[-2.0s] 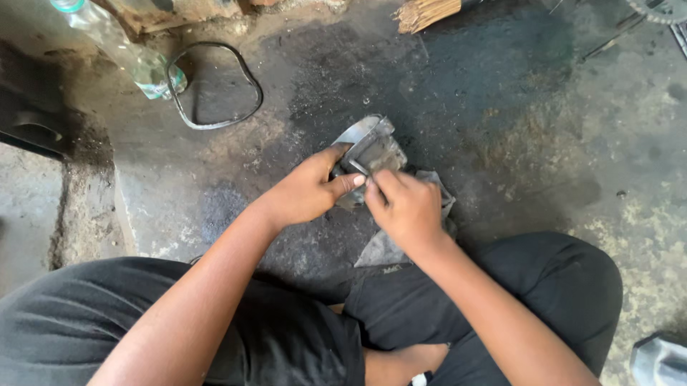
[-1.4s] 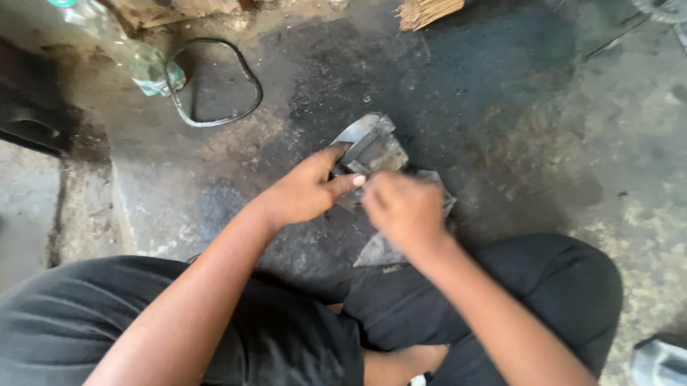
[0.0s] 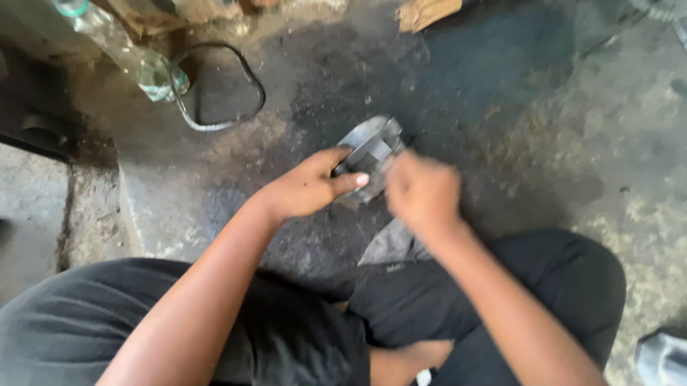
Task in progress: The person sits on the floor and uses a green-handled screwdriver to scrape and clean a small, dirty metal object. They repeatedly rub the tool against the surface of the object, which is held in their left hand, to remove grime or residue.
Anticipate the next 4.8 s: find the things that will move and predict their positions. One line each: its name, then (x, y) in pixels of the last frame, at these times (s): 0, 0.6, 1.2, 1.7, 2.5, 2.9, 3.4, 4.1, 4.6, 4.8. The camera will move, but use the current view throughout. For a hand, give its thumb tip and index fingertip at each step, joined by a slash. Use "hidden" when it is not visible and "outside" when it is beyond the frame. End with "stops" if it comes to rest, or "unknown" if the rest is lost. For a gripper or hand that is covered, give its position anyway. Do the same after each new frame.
green-handled screwdriver: (391, 162) (385, 193) (399, 187) (403, 177) (411, 164) (400, 177) (409, 168) (403, 175) (390, 189) (398, 187)
right hand: (384, 172)/(393, 181) (372, 186)/(386, 195) (376, 179)/(383, 184) (389, 169)/(394, 174) (397, 150)/(410, 167) (382, 167)/(390, 175) (388, 161)/(398, 171) (387, 160)/(395, 170) (375, 179)/(389, 189) (380, 178)/(392, 187)

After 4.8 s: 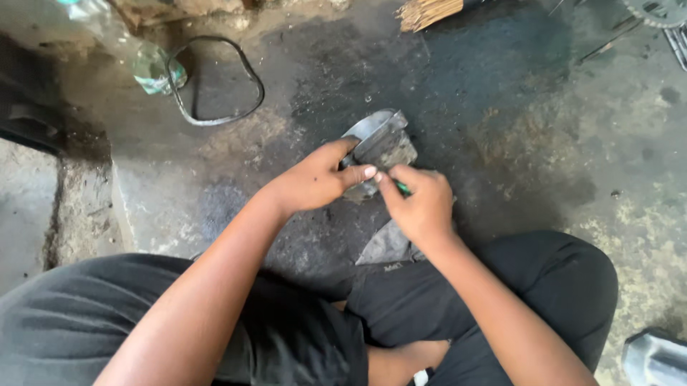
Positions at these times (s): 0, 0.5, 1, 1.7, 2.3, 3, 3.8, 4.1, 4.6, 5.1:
dirty metal engine cover: (377, 149) (373, 151) (373, 153) (377, 149) (374, 154) (381, 147) (375, 157) (370, 161) (371, 160) (365, 161)
green-handled screwdriver: (399, 186) (418, 165) (417, 164) (390, 190) (425, 178) (400, 190) (405, 181) (400, 195) (386, 195) (389, 194)
left hand: (370, 173)/(362, 155) (370, 174)/(360, 151) (372, 175)/(364, 159) (372, 174)/(370, 154) (367, 179)/(369, 168) (360, 172)/(365, 160) (361, 163)/(361, 154) (358, 169)/(357, 158) (354, 170)/(356, 158) (351, 170)/(353, 162)
right hand: (381, 176)/(394, 185) (401, 151)/(411, 167) (401, 149)/(415, 167) (378, 180)/(395, 189) (411, 167)/(415, 170) (388, 185)/(391, 183) (395, 178)/(397, 178) (388, 189)/(391, 184) (390, 192)/(386, 188) (385, 190)/(385, 187)

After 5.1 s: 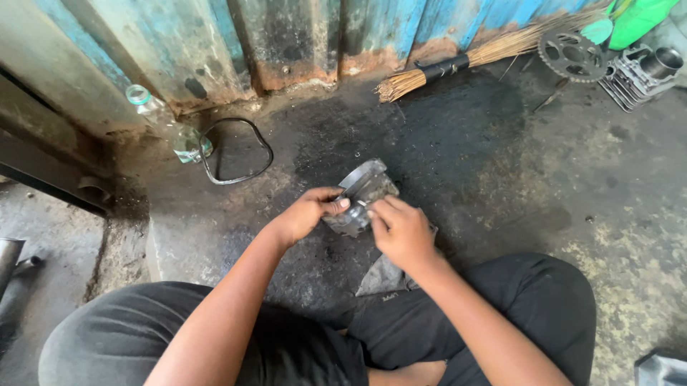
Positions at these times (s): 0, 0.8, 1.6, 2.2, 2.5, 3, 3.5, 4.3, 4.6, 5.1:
dirty metal engine cover: (361, 196) (362, 185) (365, 185) (358, 190) (360, 184) stops
green-handled screwdriver: (377, 217) (375, 207) (375, 210) (408, 202) (410, 198) (409, 174) (412, 169) (397, 168) (402, 165) (390, 165)
left hand: (349, 203)/(352, 198) (349, 202)/(355, 195) (348, 193)/(353, 188) (340, 189)/(342, 184) (341, 187)/(346, 184) (342, 188)/(348, 186) (340, 194)/(341, 195) (341, 194)/(342, 200) (340, 194)/(341, 200) (342, 189)/(342, 191)
right hand: (373, 214)/(374, 211) (369, 208)/(372, 206) (367, 203)/(370, 203) (404, 206)/(398, 186) (400, 194)/(399, 184) (410, 170)/(411, 167) (429, 145)/(421, 166) (396, 144)/(397, 169) (407, 146)/(402, 167) (401, 142)/(399, 162)

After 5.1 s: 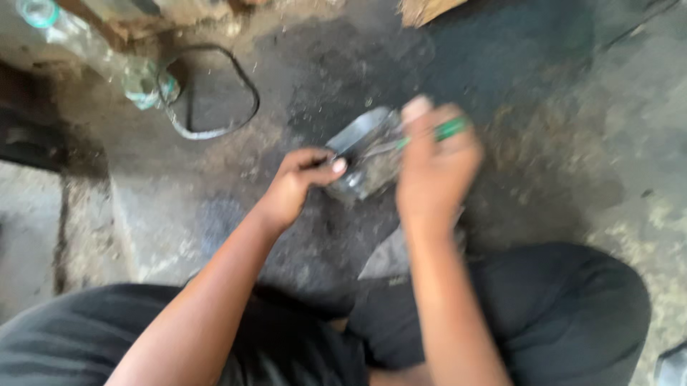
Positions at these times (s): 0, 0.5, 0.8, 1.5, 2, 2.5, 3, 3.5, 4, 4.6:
green-handled screwdriver: (410, 140) (445, 118) (439, 154) (401, 143) (388, 140) (403, 135) (397, 142) (384, 157) (431, 131) (381, 156)
left hand: (340, 165)/(341, 164) (341, 166)/(343, 173) (338, 164)/(339, 169) (344, 169)/(343, 176) (348, 166)/(343, 177) (346, 166)/(341, 177) (348, 167)/(341, 176) (352, 170)/(355, 169) (348, 167)/(352, 165) (344, 163)/(351, 165)
right hand: (428, 106)/(424, 135) (456, 97)/(437, 103) (444, 118)/(436, 106) (465, 110)/(437, 122) (423, 100)/(416, 82) (436, 98)/(437, 89) (467, 100)/(448, 96) (468, 103)/(444, 97) (486, 106)/(481, 100) (382, 120)/(397, 118)

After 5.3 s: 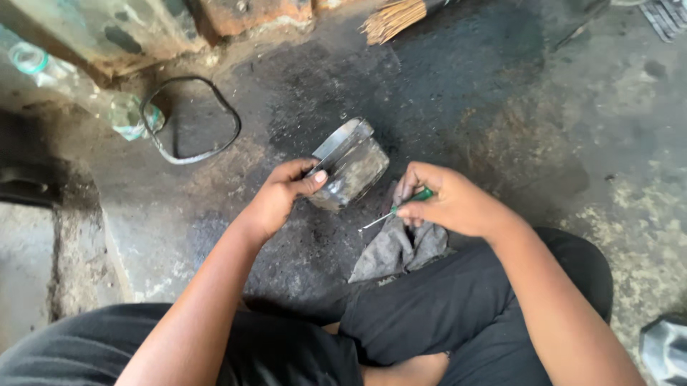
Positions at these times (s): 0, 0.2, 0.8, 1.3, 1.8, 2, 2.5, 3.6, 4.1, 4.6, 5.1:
green-handled screwdriver: (401, 207) (381, 186) (369, 191) (370, 196) (386, 178) (383, 169) (377, 188) (388, 176) (388, 171) stops
left hand: (322, 174)/(326, 172) (325, 174)/(331, 177) (327, 169)/(334, 175) (329, 170)/(334, 179) (329, 170)/(337, 176) (332, 169)/(339, 175) (330, 170)/(339, 176) (332, 170)/(337, 174) (336, 167)/(340, 172) stops
right hand: (401, 208)/(404, 197) (388, 195)/(375, 179) (365, 187)/(362, 177) (366, 188)/(363, 179) (379, 178)/(379, 166) (377, 171)/(374, 156) (369, 186)/(364, 173) (382, 168)/(381, 169) (382, 165)/(381, 166) (384, 166)/(384, 166) (387, 167)/(389, 168)

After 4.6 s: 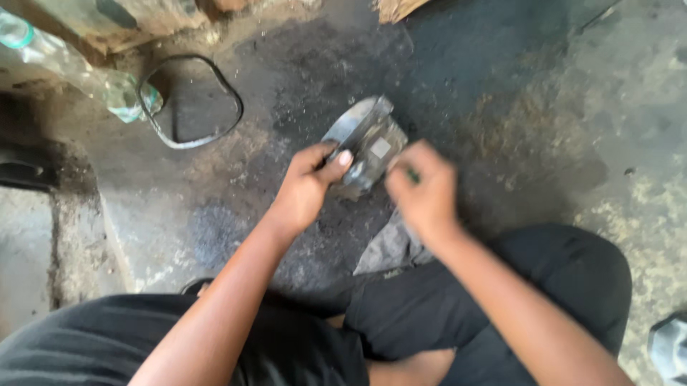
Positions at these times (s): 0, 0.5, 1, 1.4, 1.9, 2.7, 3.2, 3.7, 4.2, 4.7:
green-handled screwdriver: (407, 169) (410, 165) (417, 167) (397, 183) (395, 187) (396, 174) (483, 129) (424, 164) (393, 183) (373, 189)
left hand: (349, 153)/(353, 160) (347, 155)/(352, 165) (352, 156)/(354, 167) (350, 153)/(352, 162) (352, 155)/(355, 159) (359, 147)/(361, 158) (401, 190)/(378, 185) (352, 156)/(350, 171) (341, 148)/(336, 178) (332, 151)/(336, 171)
right hand: (400, 160)/(401, 159) (404, 160)/(406, 161) (406, 161)/(407, 167) (393, 175)/(393, 174) (394, 176)/(394, 176) (384, 169)/(390, 168) (464, 123)/(462, 113) (416, 166)/(420, 154) (382, 184)/(381, 174) (365, 185)/(365, 180)

